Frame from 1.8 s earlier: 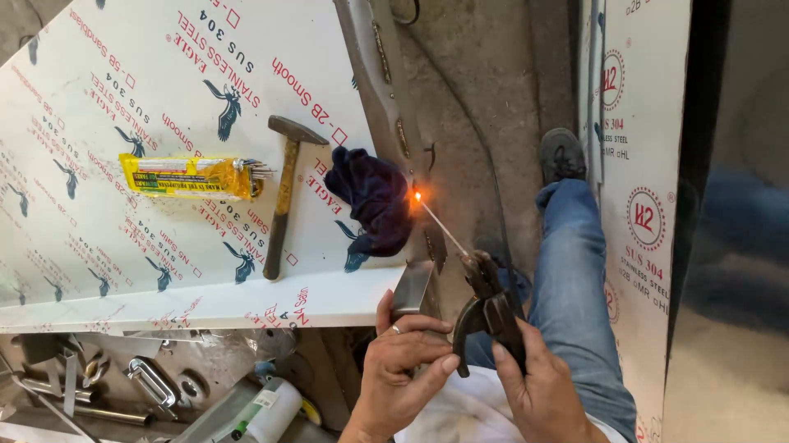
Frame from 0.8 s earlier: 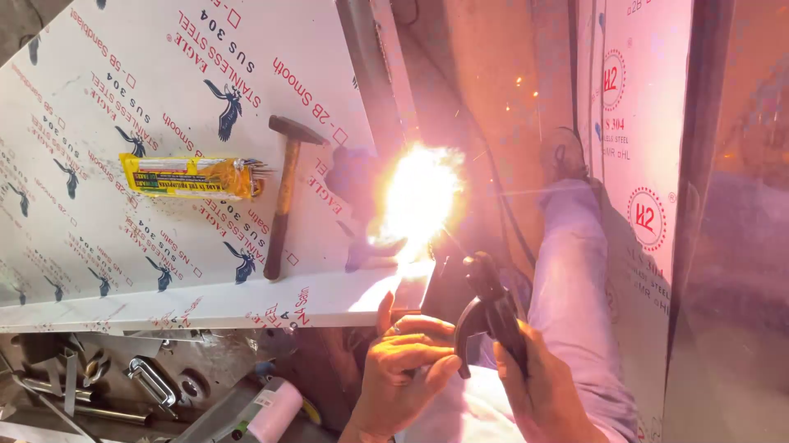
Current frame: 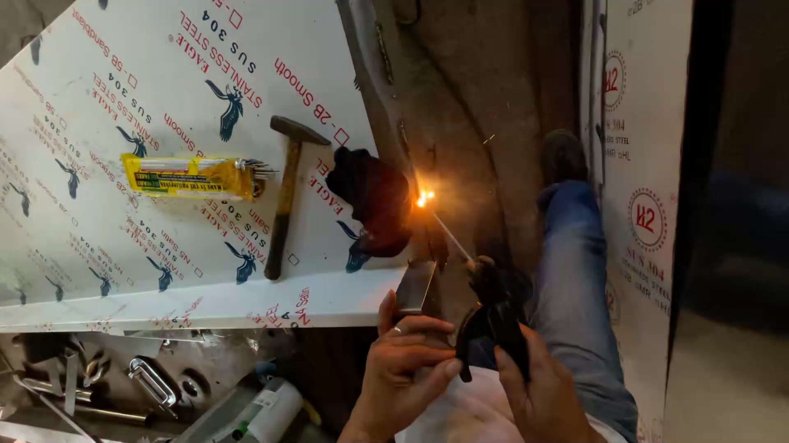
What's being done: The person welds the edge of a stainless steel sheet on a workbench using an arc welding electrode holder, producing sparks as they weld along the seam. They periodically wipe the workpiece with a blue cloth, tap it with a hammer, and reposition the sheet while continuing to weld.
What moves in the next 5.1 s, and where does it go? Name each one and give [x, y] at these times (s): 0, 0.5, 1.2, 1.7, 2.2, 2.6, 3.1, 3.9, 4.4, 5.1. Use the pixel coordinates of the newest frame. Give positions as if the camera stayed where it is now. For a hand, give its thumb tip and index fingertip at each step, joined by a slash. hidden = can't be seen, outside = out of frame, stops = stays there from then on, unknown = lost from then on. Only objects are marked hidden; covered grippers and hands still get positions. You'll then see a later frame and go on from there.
black electrode holder with welding rod: [498, 311] [497, 310] [498, 312] [499, 312] [498, 312] [517, 314] [545, 308] [554, 294] [559, 302] [555, 281]
dark blue cloth: [374, 201] [374, 201] [374, 201] [374, 201] [374, 201] [374, 201] [373, 181] [386, 195] stops
stainless steel sheet with printed white film: [199, 174] [199, 174] [199, 174] [199, 174] [199, 174] [199, 174] [199, 174] [168, 185] [159, 198] [116, 217]
left hand: [457, 363]/[455, 363] [460, 364]/[457, 364] [457, 366]/[456, 363] [458, 365]/[457, 365] [457, 366]/[452, 367] [448, 352]/[444, 348] [397, 201]/[400, 160] [331, 293]/[332, 308] [324, 297]/[326, 312] [322, 307]/[325, 319]
right hand: [504, 354]/[510, 329] [504, 354]/[517, 321] [503, 355]/[516, 322] [504, 354]/[517, 323] [502, 355]/[516, 323] [514, 351]/[521, 329] [535, 344]/[533, 347] [533, 313]/[527, 320] [535, 314]/[527, 319] [533, 299]/[526, 307]

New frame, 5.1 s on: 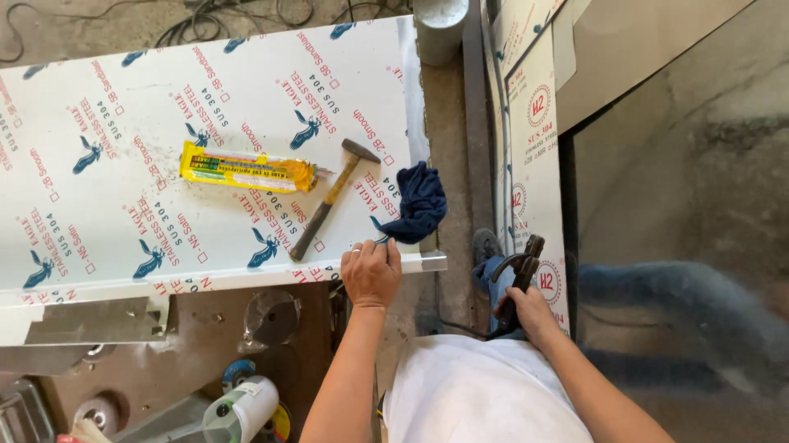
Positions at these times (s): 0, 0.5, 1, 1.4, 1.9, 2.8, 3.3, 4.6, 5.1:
black electrode holder with welding rod: [523, 276] [503, 276] [516, 277] [537, 278] [497, 255] [504, 240] [520, 244] stops
dark blue cloth: [418, 203] [418, 203] [421, 209] [421, 217] [423, 213] [431, 194] [434, 218] [433, 186] [410, 217]
stainless steel sheet with printed white film: [216, 160] [216, 168] [238, 165] stops
left hand: [393, 243]/[386, 259] [392, 245]/[385, 262] [422, 233]/[427, 204] [427, 235]/[438, 211] [430, 232]/[438, 211] [431, 224]/[445, 209] [435, 232]/[436, 228] [437, 209]/[436, 209] [387, 227]/[382, 225]
right hand: [508, 291]/[502, 301] [497, 300]/[494, 304] [505, 293]/[499, 303] [523, 290]/[517, 298] [493, 272]/[492, 270] [497, 257]/[499, 256] [510, 258]/[511, 259] [511, 264]/[512, 265] [510, 264]/[511, 266]

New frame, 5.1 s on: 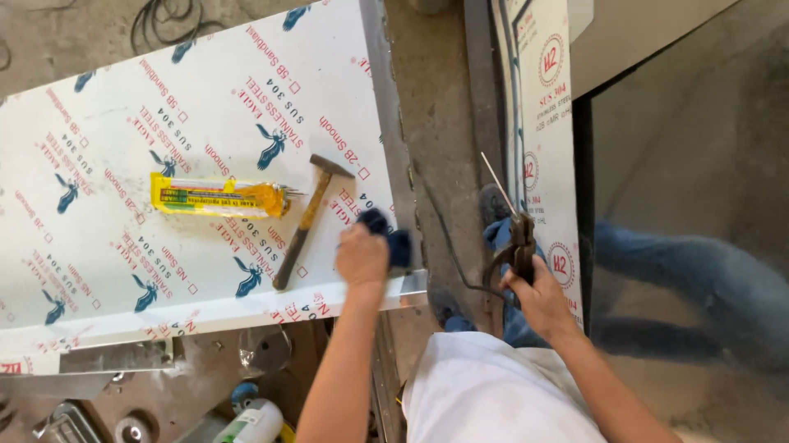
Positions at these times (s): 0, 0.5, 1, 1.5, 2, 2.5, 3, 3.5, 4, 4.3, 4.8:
black electrode holder with welding rod: [521, 252] [521, 255] [522, 262] [523, 268] [524, 263] [529, 265] [523, 269] [520, 263] [531, 264] [533, 250] [540, 245]
dark blue cloth: [386, 240] [350, 251] [350, 251] [350, 251] [350, 251] [350, 251] [350, 251] [350, 251] [403, 227] [385, 120] [368, 43]
hammer with yellow and black handle: [307, 220] [317, 201] [386, 214] [411, 235] [418, 252] [406, 262] [402, 257] [278, 267] [285, 255] stops
left hand: [372, 233]/[367, 231] [310, 221]/[291, 216] [373, 221]/[367, 207] [400, 244]/[404, 218] [408, 253]/[408, 244] [407, 257]/[405, 253] [406, 251]/[402, 245] [340, 251]/[330, 221] [420, 240]/[421, 231] [395, 128]/[396, 121] [378, 63]/[374, 59]
right hand: [508, 271]/[510, 271] [506, 282]/[506, 280] [507, 285]/[510, 278] [507, 288]/[507, 283] [507, 285]/[507, 279] [510, 287]/[510, 284] [508, 285]/[508, 279] [506, 283]/[505, 280] [515, 281]/[513, 279] [518, 268]/[516, 268] [527, 264]/[523, 265]

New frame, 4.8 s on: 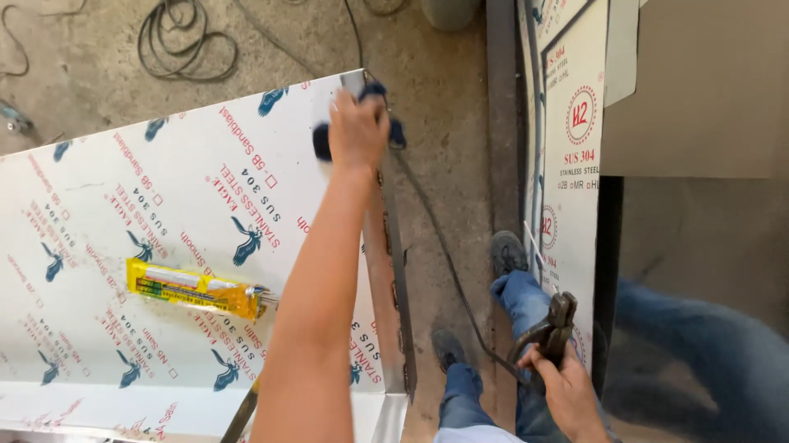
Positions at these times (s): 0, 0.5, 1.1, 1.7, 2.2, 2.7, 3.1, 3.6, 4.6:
black electrode holder with welding rod: [555, 332] [555, 369] [576, 340] [564, 266] [550, 253] [553, 224] [564, 225] [568, 231] [592, 224]
dark blue cloth: [364, 123] [407, 365] [411, 230] [356, 125] [358, 122] [361, 119] [362, 117] [303, 125] hidden
left hand: [383, 118]/[378, 112] [440, 360]/[431, 345] [414, 204]/[405, 201] [365, 145]/[358, 132] unknown
right hand: [538, 354]/[534, 351] [539, 384]/[536, 380] [556, 356]/[550, 358] [546, 288]/[543, 285] [528, 274]/[527, 269] [532, 251]/[529, 246] [540, 248]/[537, 242] [542, 255]/[540, 247] [566, 244]/[568, 231]

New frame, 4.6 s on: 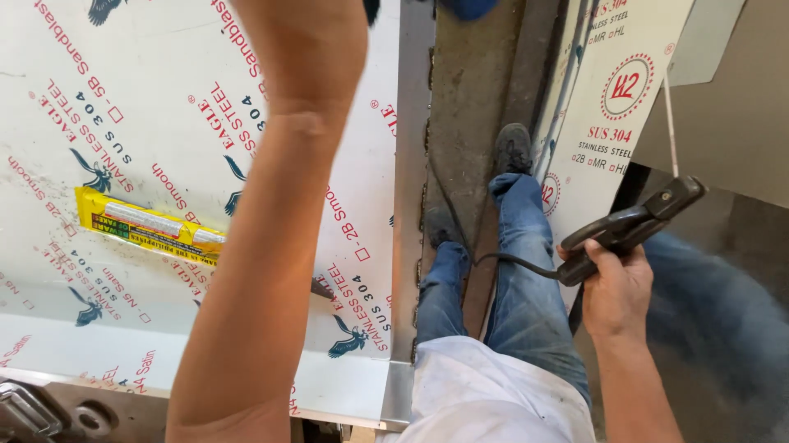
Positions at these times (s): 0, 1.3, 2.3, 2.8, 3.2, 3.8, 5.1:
black electrode holder with welding rod: [631, 229] [575, 222] [576, 208] [564, 200] [372, 125] [335, 140] [358, 122]
dark blue cloth: hidden [371, 45] [373, 59] [367, 51] [301, 177] [296, 191] [293, 188]
right hand: [593, 244]/[600, 229] [549, 248]/[546, 238] [549, 243]/[546, 232] [545, 240]/[537, 222] [394, 179]/[399, 127] [367, 170]/[356, 138] outside

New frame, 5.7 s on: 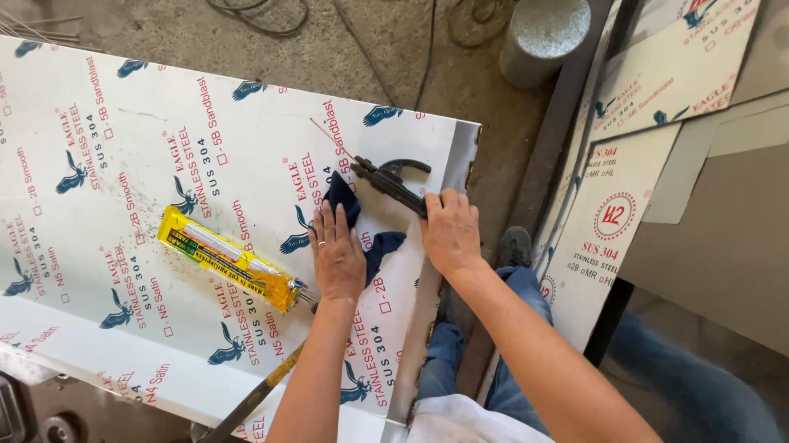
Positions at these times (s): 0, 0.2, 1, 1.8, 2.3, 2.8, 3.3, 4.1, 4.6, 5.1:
black electrode holder with welding rod: [394, 188] [423, 193] [552, 268] [561, 282] [566, 285] [566, 285] [566, 291] [546, 292] [548, 284] [548, 266]
dark blue cloth: [351, 221] [364, 209] [430, 177] [408, 149] [393, 128] [450, 148] [451, 151] [433, 154] [430, 155] [427, 137]
left hand: [355, 231]/[338, 205] [371, 216]/[359, 187] [445, 137]/[436, 108] unknown
right hand: [420, 223]/[426, 200] [447, 235]/[455, 216] [533, 309]/[543, 302] [535, 316]/[549, 305] [540, 315]/[550, 307] [539, 318]/[548, 310] [540, 323]/[549, 314] [532, 322]/[531, 313] [534, 314]/[532, 304] [533, 300]/[529, 299]

